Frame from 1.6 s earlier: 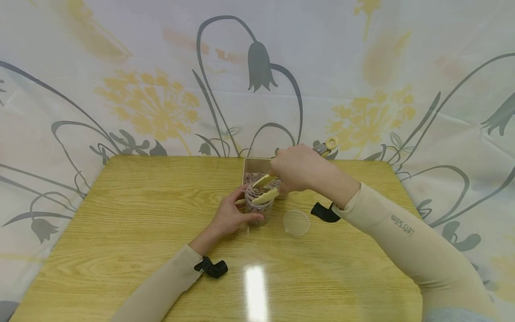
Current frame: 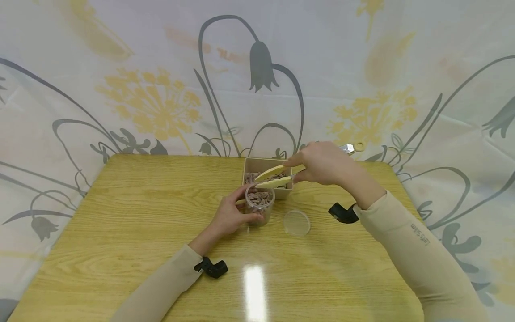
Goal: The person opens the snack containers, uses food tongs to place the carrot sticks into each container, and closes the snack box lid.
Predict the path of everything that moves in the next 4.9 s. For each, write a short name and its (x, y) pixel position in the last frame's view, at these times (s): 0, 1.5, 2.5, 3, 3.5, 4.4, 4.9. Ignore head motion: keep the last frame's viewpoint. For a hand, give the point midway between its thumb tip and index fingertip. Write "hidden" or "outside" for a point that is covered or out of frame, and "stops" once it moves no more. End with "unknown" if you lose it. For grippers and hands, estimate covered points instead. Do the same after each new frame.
metal tongs with yellow tips: (304, 166) (360, 190) (361, 199) stops
right hand: (291, 176) (353, 186) (358, 192) (367, 186) (332, 197) (299, 220) (298, 221)

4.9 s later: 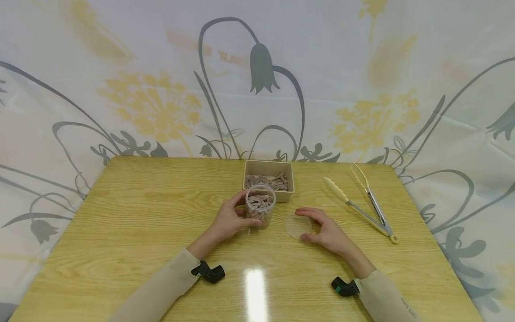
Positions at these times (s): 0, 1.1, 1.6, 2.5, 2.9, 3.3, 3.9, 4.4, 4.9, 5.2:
clear round lid: (299, 225) (300, 207) (285, 194) (274, 201) (275, 203) (278, 204) stops
right hand: (300, 224) (300, 206) (286, 196) (279, 203) (279, 206) (281, 208) (279, 201) (281, 204) (278, 199) (284, 195)

